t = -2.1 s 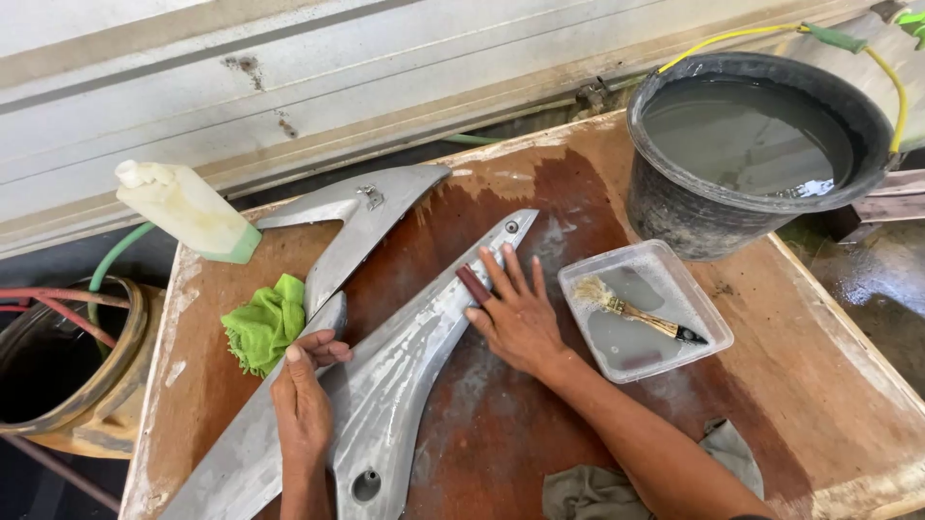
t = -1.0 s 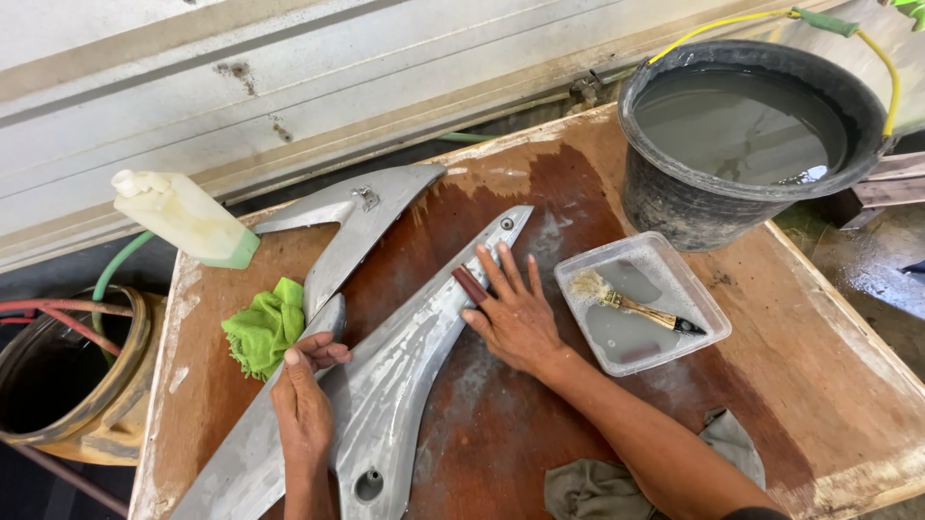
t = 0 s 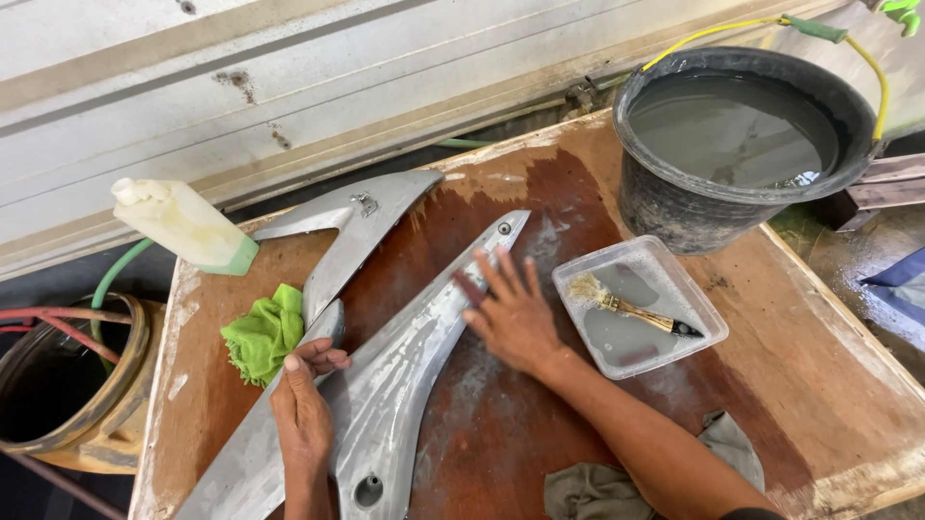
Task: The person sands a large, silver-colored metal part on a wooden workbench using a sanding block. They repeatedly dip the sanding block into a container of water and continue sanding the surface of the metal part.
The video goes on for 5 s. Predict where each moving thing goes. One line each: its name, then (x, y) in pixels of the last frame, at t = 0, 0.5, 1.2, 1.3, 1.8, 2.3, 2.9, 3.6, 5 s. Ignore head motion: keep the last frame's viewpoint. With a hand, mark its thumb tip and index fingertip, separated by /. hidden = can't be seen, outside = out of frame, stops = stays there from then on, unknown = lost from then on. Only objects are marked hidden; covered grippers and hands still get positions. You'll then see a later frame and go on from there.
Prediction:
dark red sanding block: (470, 289) (470, 292) (464, 293) (446, 323) (450, 311) (462, 290) (458, 307) (472, 282) (609, 322)
left hand: (287, 359)/(330, 346) (288, 358)/(330, 347) (288, 359)/(330, 347) (288, 358)/(330, 347) (287, 359)/(331, 347) (289, 359)/(331, 347) (289, 359)/(331, 347) (325, 356)/(336, 344) (604, 354)/(583, 337)
right hand: (468, 308)/(459, 268) (463, 320)/(456, 278) (458, 322)/(451, 278) (446, 348)/(436, 302) (450, 334)/(441, 294) (458, 323)/(449, 281) (458, 331)/(446, 289) (465, 317)/(481, 315) (603, 341)/(622, 338)

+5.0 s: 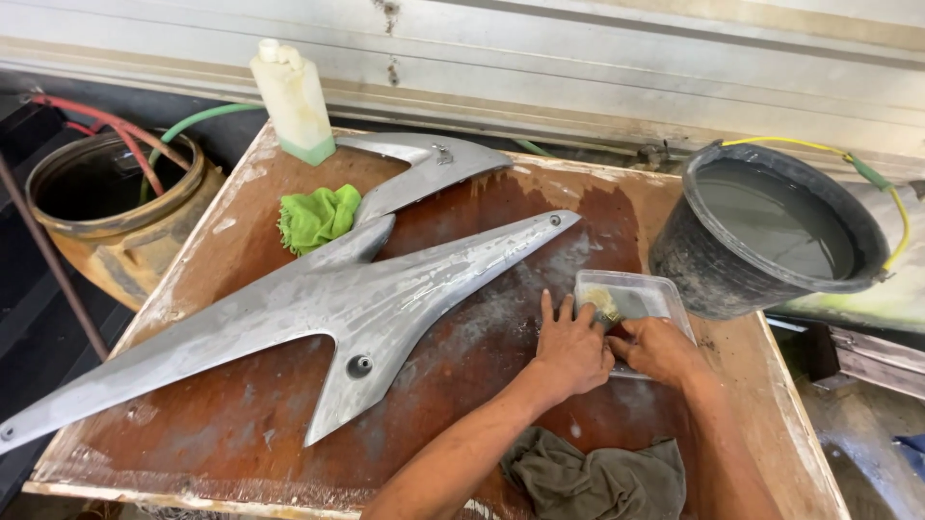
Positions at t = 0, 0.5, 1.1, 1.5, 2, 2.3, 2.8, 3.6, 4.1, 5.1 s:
dark red sanding block: (617, 334) (602, 287) (486, 270) (470, 279) (477, 276) (472, 284) (511, 250) (512, 252) (480, 263) (536, 236)
left hand: (603, 353)/(589, 339) (571, 317)/(567, 296) (410, 263)/(406, 251) stops
right hand: (606, 346)/(621, 353) (581, 302)/(606, 325) (468, 293)/(478, 253) (455, 302)/(463, 262) (469, 298)/(473, 259) (469, 300)/(468, 261) (493, 275)/(500, 240) (493, 272)/(502, 236) (470, 288)/(475, 250) (516, 256)/(530, 227)

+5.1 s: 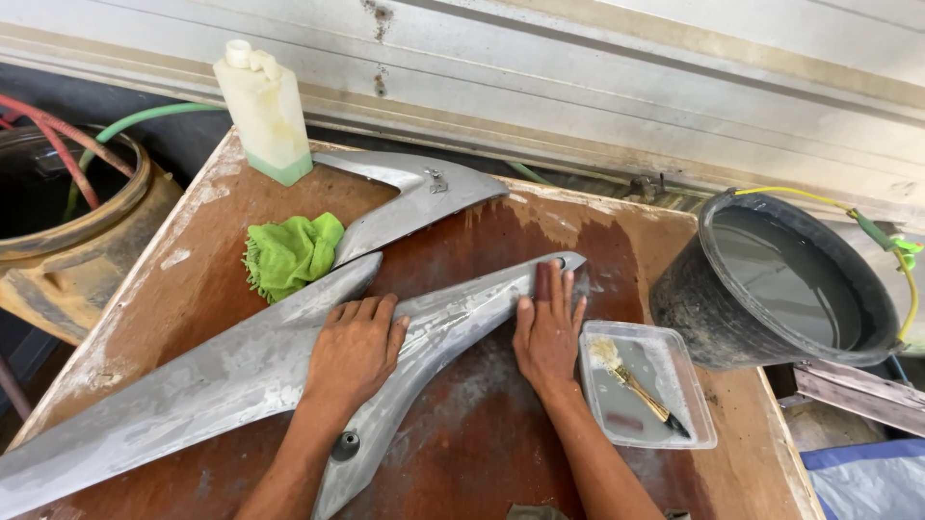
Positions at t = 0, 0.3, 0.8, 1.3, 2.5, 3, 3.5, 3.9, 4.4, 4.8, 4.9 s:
dark red sanding block: (543, 283) (546, 285) (532, 296) (526, 300) (494, 300) (448, 309) (400, 325) (416, 313) (534, 271) (459, 321) (484, 308)
left hand: (401, 320)/(392, 299) (403, 320)/(391, 299) (404, 319)/(392, 299) (404, 319)/(392, 299) (391, 316)/(393, 303) (376, 317)/(387, 294) (373, 312)/(377, 283) (362, 296)/(365, 277) (367, 295)/(371, 284) stops
right hand: (521, 305)/(536, 271) (526, 306)/(542, 273) (514, 316)/(531, 280) (510, 317)/(529, 280) (473, 327)/(485, 288) (435, 333)/(447, 336) (396, 348)/(408, 352) (403, 339)/(411, 334) (512, 290)/(523, 295) (449, 345)/(459, 297) (463, 334)/(477, 292)

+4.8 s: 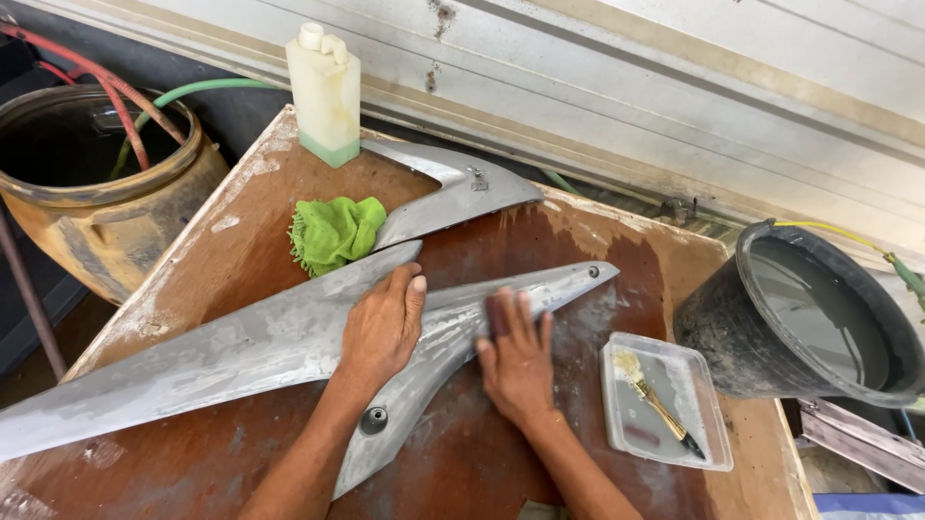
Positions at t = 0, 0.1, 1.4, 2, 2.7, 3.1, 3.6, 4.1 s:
dark red sanding block: (496, 316) (521, 307) (437, 355) (463, 347) (463, 364) (495, 340) (522, 320) (542, 309)
left hand: (419, 283)/(414, 271) (420, 283)/(415, 271) (373, 262)/(415, 268) (377, 264)/(422, 270) (384, 262)/(428, 271) (388, 261)/(431, 269) (435, 269)/(447, 269) (446, 278)/(444, 279)
right hand: (484, 338)/(498, 293) (498, 329)/(515, 290) (425, 391)/(432, 333) (443, 386)/(456, 329) (451, 392)/(459, 336) (478, 369)/(491, 320) (515, 339)/(533, 298) (529, 329)/(535, 291)

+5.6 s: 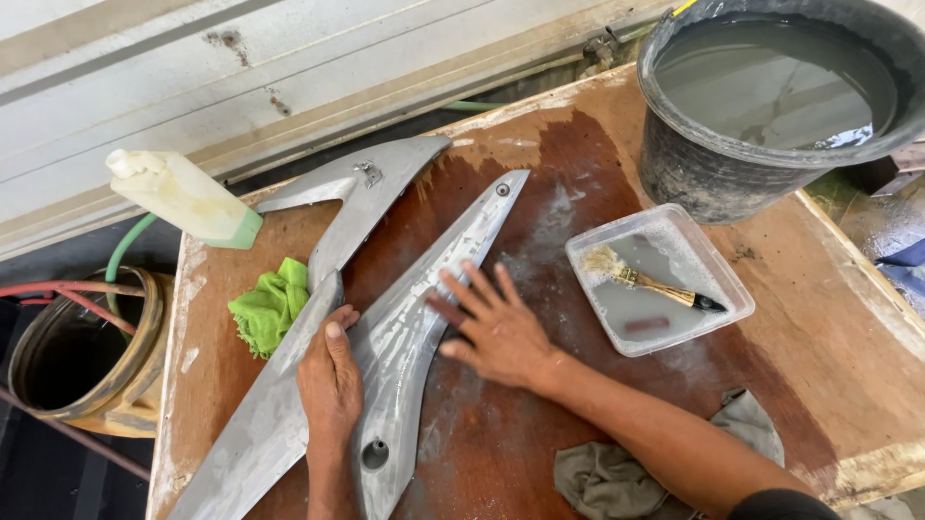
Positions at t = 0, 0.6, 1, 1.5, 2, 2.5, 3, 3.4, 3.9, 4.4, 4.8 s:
dark red sanding block: (447, 311) (472, 260) (500, 218) (494, 235) (510, 221) (478, 255) (447, 298) (439, 307) (462, 262) (462, 263) (455, 265)
left hand: (331, 323)/(349, 313) (332, 324)/(351, 315) (331, 323)/(350, 315) (330, 324)/(348, 316) (332, 323)/(351, 316) (341, 322)/(352, 314) (362, 326)/(365, 317) (362, 331)/(364, 323) (360, 332)/(363, 324) stops
right hand: (445, 343)/(444, 295) (465, 293)/(461, 246) (485, 244)/(494, 202) (483, 256)/(494, 222) (489, 249)/(509, 205) (467, 285)/(473, 238) (445, 329)/(438, 278) (435, 338)/(428, 286) (451, 301)/(449, 253) (451, 299)/(453, 260) (445, 301)/(441, 257)

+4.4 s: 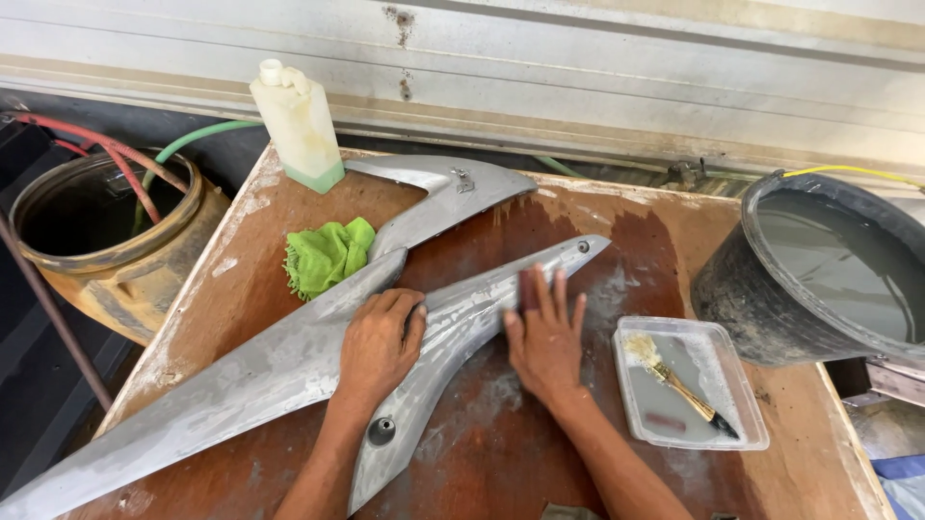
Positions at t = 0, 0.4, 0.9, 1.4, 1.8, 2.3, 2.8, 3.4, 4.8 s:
dark red sanding block: (529, 290) (522, 289) (479, 312) (583, 293) (679, 359) (671, 376) (663, 365) (667, 369) (482, 312)
left hand: (420, 310)/(424, 304) (419, 310)/(423, 304) (419, 309)/(423, 303) (425, 311)/(426, 295) (481, 334)/(484, 307) (661, 394)/(654, 368) (655, 389)/(637, 385) (647, 390)/(624, 396) (313, 299)/(300, 283)
right hand: (507, 317)/(519, 285) (499, 317)/(511, 277) (470, 339)/(476, 295) (573, 321)/(581, 323) (661, 372)/(689, 399) (666, 387)/(683, 406) (664, 384)/(666, 378) (664, 381)/(673, 387) (473, 328)/(481, 335)

